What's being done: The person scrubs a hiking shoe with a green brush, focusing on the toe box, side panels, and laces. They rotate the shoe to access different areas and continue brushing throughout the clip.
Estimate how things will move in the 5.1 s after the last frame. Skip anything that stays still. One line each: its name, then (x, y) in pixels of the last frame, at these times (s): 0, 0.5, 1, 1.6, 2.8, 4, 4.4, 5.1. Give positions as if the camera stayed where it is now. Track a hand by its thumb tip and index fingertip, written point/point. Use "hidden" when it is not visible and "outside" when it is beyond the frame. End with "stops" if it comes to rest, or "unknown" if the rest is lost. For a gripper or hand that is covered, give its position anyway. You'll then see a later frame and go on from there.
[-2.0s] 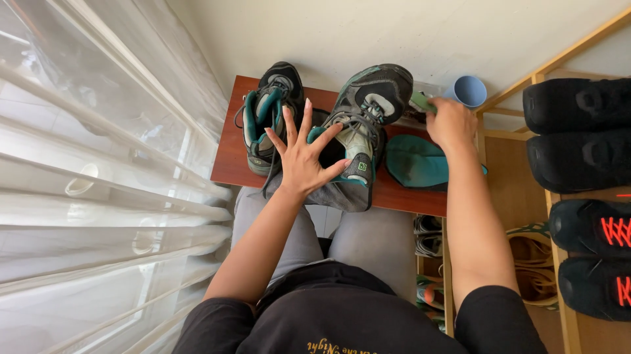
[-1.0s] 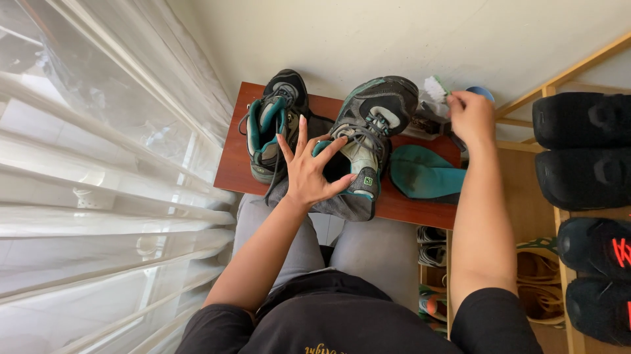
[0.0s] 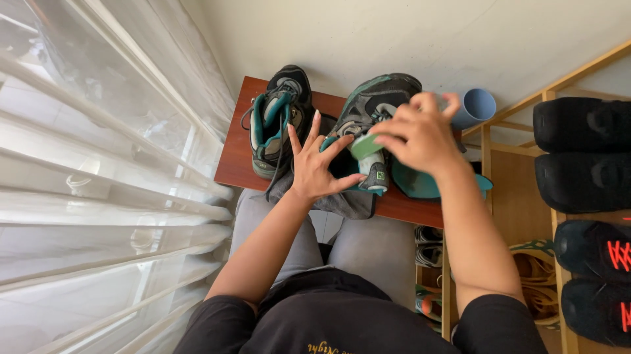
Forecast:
green scrub brush with white bristles: (379, 141) (390, 127) (375, 145) (376, 149) (376, 216) (346, 222) (341, 215) (434, 119)
left hand: (367, 177)/(354, 138) (370, 183)/(357, 142) (369, 186)/(358, 144) (371, 187)/(361, 144) (348, 140)/(341, 148) (345, 148)/(351, 136) (337, 146)/(342, 137) (339, 148)/(348, 143)
right hand: (375, 136)/(376, 129) (389, 126)/(399, 117) (373, 142)/(381, 136) (374, 145)/(383, 140) (374, 201)/(373, 178) (355, 196)/(351, 194) (356, 188)/(346, 188) (433, 128)/(437, 122)

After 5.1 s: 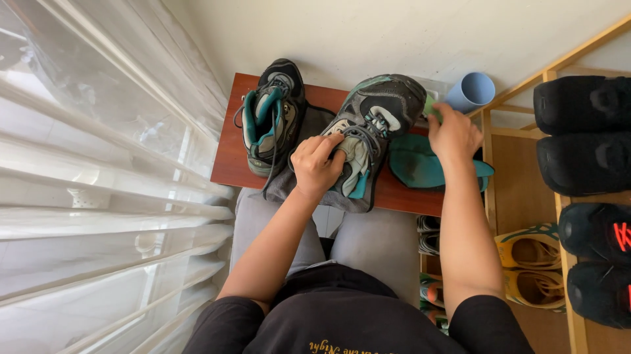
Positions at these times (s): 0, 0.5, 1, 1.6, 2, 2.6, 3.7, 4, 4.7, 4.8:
green scrub brush with white bristles: (431, 108) (442, 96) (455, 81) (378, 127) (372, 122) (372, 123) (360, 137) (357, 138) (374, 120) (367, 125)
gray and teal hiking shoe: (367, 135) (369, 133) (370, 128) (368, 122) stops
left hand: (333, 144)/(342, 138) (335, 143)/(343, 138) (336, 139)/(343, 134) (338, 137)/(342, 131) (339, 132)/(342, 137) (336, 133)/(338, 141) (334, 128)/(332, 142) (334, 133)/(334, 147) (336, 131)/(316, 111) (336, 130)/(318, 108)
right hand: (431, 117)/(434, 111) (409, 100)/(421, 103) (461, 89)/(461, 82) (385, 133)/(379, 115) (378, 135)/(377, 113) (374, 134)/(374, 113) (367, 146)/(362, 126) (364, 147)/(359, 129) (382, 131)/(376, 111) (374, 136)/(368, 116)

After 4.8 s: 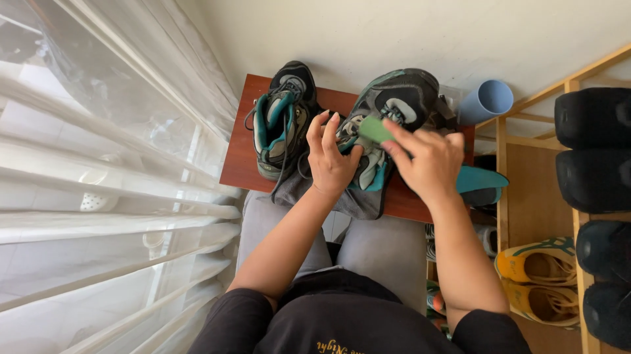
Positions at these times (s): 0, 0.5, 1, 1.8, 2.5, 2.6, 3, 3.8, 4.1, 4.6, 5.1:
green scrub brush with white bristles: (382, 133) (402, 122) (394, 148) (392, 131) (401, 122) (378, 150) (388, 138) (398, 123) (397, 131) (388, 134) (375, 149)
left hand: (349, 136)/(333, 115) (343, 132)/(347, 113) (340, 132)/(347, 117) (348, 138)/(355, 131) stops
right hand: (388, 145)/(384, 124) (412, 127)/(407, 114) (395, 148)/(394, 136) (395, 126)/(401, 120) (399, 125)/(406, 112) (379, 147)/(392, 141) (390, 140)/(394, 126) (395, 132)/(401, 118) (396, 137)/(401, 121) (391, 139)/(395, 122) (376, 153)/(381, 137)

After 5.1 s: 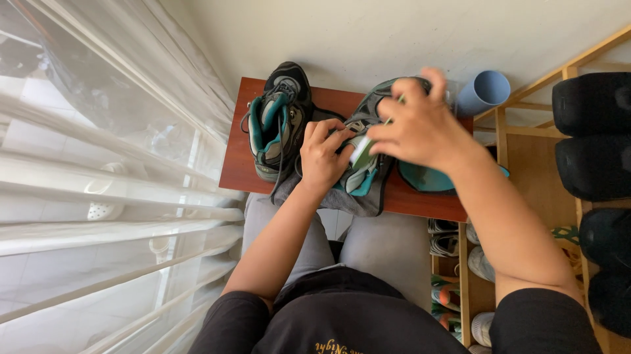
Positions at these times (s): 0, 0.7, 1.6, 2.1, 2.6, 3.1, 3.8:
green scrub brush with white bristles: (369, 147) (372, 147) (399, 122) (406, 124) (400, 129) (442, 104) (425, 102)
gray and teal hiking shoe: (374, 135) (375, 136) (373, 131) (374, 135) (339, 151) (341, 152) (352, 151)
left hand: (348, 136)/(351, 133) (346, 140)/(352, 137) (363, 161)/(364, 147) (392, 183)/(394, 167) (391, 192)/(389, 191) (376, 201)/(381, 165) (370, 195)/(357, 167)
right hand: (369, 150)/(374, 134) (376, 149)/(385, 134) (391, 131)/(404, 106) (385, 140)/(402, 111) (376, 155)/(382, 129) (444, 112)/(450, 105) (446, 118)/(438, 117)

